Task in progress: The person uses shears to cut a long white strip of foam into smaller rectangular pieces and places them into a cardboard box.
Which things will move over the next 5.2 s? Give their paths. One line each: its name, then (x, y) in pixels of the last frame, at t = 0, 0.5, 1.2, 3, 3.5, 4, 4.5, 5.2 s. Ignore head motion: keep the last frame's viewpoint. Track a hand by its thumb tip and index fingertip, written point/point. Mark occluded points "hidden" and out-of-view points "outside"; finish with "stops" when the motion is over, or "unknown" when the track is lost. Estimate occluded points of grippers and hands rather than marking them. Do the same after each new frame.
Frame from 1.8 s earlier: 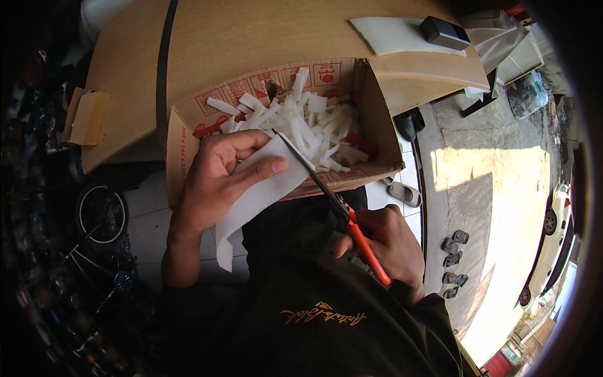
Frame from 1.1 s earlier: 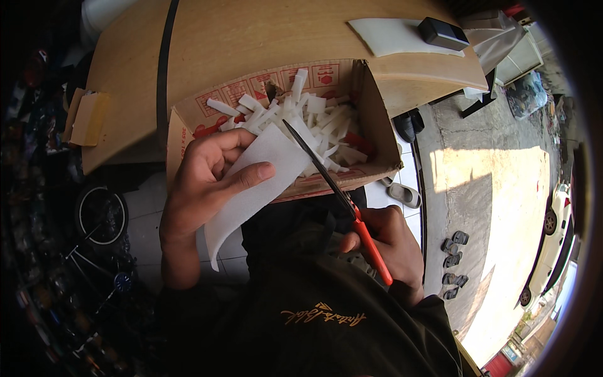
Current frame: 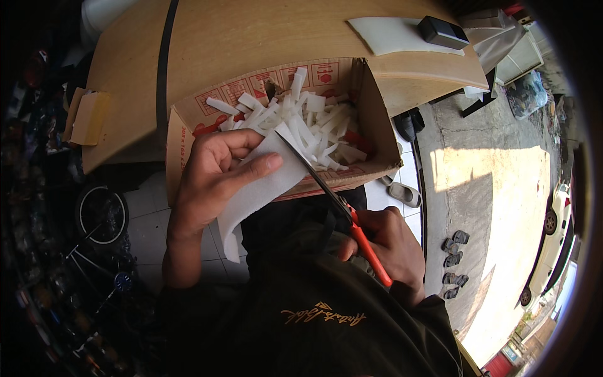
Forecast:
long white foam strip: (256, 188) (260, 192) (254, 186) (260, 201) (251, 176) (254, 185) stops
left hand: (279, 161)/(281, 157) (284, 168)/(283, 164) (278, 160)/(279, 156) (287, 172)/(284, 165) (273, 144)/(266, 127) (283, 157)/(272, 123) (277, 157)/(274, 153) (284, 163)/(282, 163)
right hand: (333, 256)/(357, 242) (332, 278)/(352, 237) (334, 259)/(358, 235) (328, 249)/(354, 236) (336, 273)/(359, 240) (329, 267)/(358, 238) (340, 246)/(359, 240) (324, 243)/(353, 235)

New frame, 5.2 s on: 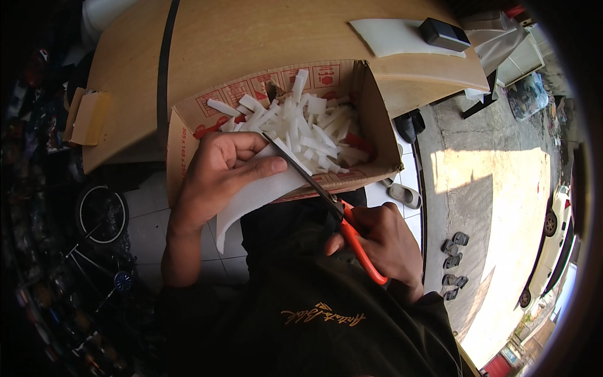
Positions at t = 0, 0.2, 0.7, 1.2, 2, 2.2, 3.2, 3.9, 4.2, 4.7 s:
left hand: (284, 166)/(282, 166) (285, 168)/(283, 168) (293, 174)/(290, 169) (274, 155)/(274, 147) (278, 154)/(262, 127) (280, 156)/(263, 130) (279, 170)/(280, 161) (280, 158)/(283, 155) (280, 160)/(283, 161) (279, 159)/(277, 158)
right hand: (324, 245)/(353, 237) (323, 266)/(349, 240) (319, 258)/(350, 238) (333, 275)/(354, 232) (329, 271)/(352, 239) (339, 253)/(354, 242) (330, 261)/(353, 237) (324, 262)/(347, 236) (323, 258)/(351, 238) (327, 254)/(355, 234)

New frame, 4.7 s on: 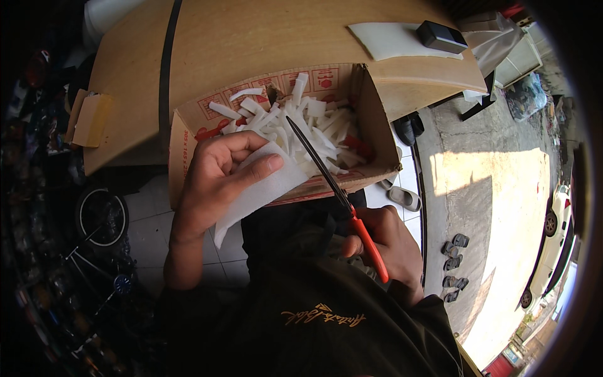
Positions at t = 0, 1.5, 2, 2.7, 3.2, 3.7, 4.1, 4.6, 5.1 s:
red-handled shears: (344, 202) (337, 210) (337, 211) (334, 210) (339, 202) (342, 211) (344, 206) (344, 207) (346, 200)
long white foam strip: (256, 189) (259, 194) (265, 199) (267, 198) (261, 189) (259, 180) (259, 183) (265, 193) (266, 192)
left hand: (280, 161)/(278, 160) (284, 171)/(281, 167) (289, 174)/(288, 170) (291, 177)/(290, 172) (282, 170)/(278, 166) (280, 156)/(274, 143) (283, 158)/(267, 132) (291, 173)/(288, 164) (278, 172)/(273, 164)
right hand: (328, 254)/(355, 234) (334, 255)/(351, 236) (325, 276)/(351, 240) (324, 277)/(348, 238) (325, 259)/(349, 233) (331, 275)/(356, 236) (343, 246)/(354, 237) (332, 250)/(352, 234) (335, 236)/(358, 232)

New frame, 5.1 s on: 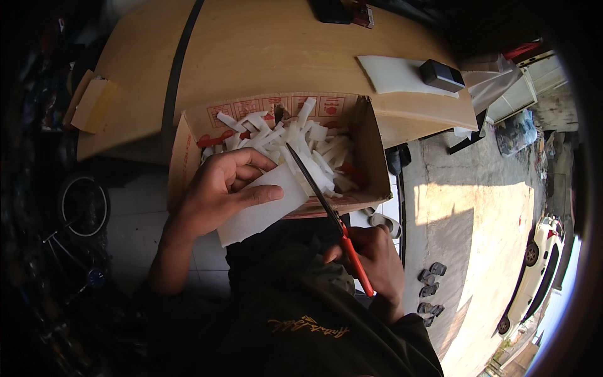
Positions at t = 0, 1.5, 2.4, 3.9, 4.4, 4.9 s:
long white foam strip: (266, 206) (261, 193) (263, 190) (271, 195) (267, 179) (269, 188)
left hand: (280, 189)/(275, 180) (278, 175)/(276, 170) (281, 170)/(258, 142) (281, 183)/(280, 179) (271, 163)/(271, 162) (278, 173)/(277, 169)
right hand: (324, 254)/(345, 252) (318, 281)/(340, 253) (315, 280)/(338, 246) (333, 251)/(339, 258) (319, 284)/(339, 247) (325, 260)/(340, 251)

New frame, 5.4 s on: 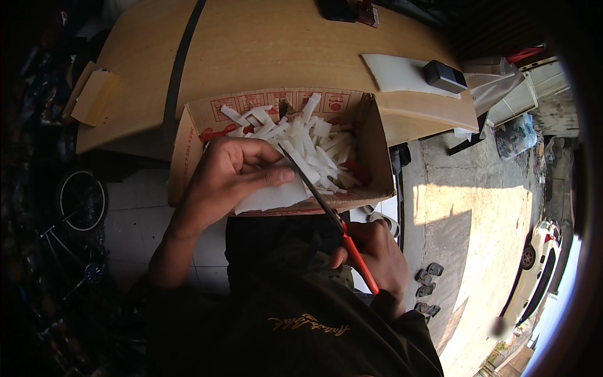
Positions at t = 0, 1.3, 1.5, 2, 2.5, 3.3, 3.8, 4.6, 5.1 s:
long white foam strip: (277, 189) (279, 175) (277, 171) (275, 173) (282, 187) (278, 161) (285, 176) (281, 171) (287, 177)
left hand: (290, 176)/(288, 172) (291, 164)/(277, 134) (290, 168)/(283, 159) (288, 162)/(285, 164) (297, 180)/(292, 181) (273, 155)/(276, 138) (283, 168)/(279, 143) (276, 164)/(268, 146) (286, 167)/(278, 146)
right hand: (322, 256)/(343, 240) (327, 251)/(339, 246) (337, 249)/(342, 253) (328, 279)/(346, 252) (321, 258)/(343, 244) (325, 284)/(347, 246) (330, 261)/(347, 247) (325, 286)/(340, 246) (320, 277)/(338, 243)

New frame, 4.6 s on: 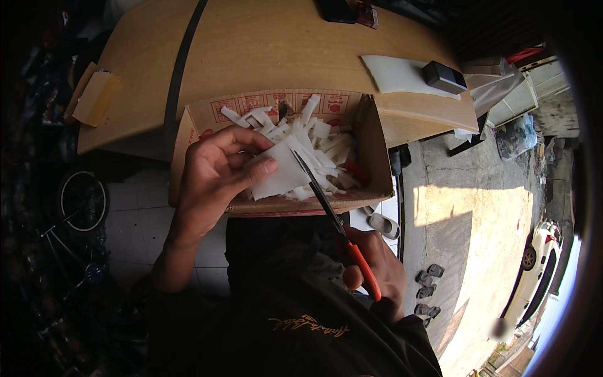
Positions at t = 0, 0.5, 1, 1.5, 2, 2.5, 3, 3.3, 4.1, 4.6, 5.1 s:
red-handled shears: (340, 227) (335, 225) (334, 225) (332, 222) (332, 218) (337, 217) (333, 229) (331, 223) (332, 219) (335, 226) (329, 220)
long white foam strip: (280, 172) (285, 177) (285, 177) (286, 180) (284, 180) (279, 176) (270, 154) (280, 162) (282, 164) (279, 151) (281, 160)
left hand: (275, 165)/(268, 147) (285, 168)/(277, 147) (286, 168)/(278, 147) (286, 168)/(280, 149) (282, 172)/(275, 151) (282, 186)/(279, 162) (276, 160)/(276, 140) (286, 167)/(283, 145) (283, 162)/(285, 151) (279, 150)/(283, 135) (282, 161)/(284, 144)
right hand: (324, 286)/(339, 246) (319, 277)/(337, 244) (318, 282)/(336, 242) (315, 266)/(334, 249) (334, 250)/(335, 257) (334, 248)/(335, 253) (316, 287)/(333, 242) (313, 277)/(333, 245) (326, 253)/(332, 256) (317, 279)/(334, 245) (310, 260)/(335, 244)

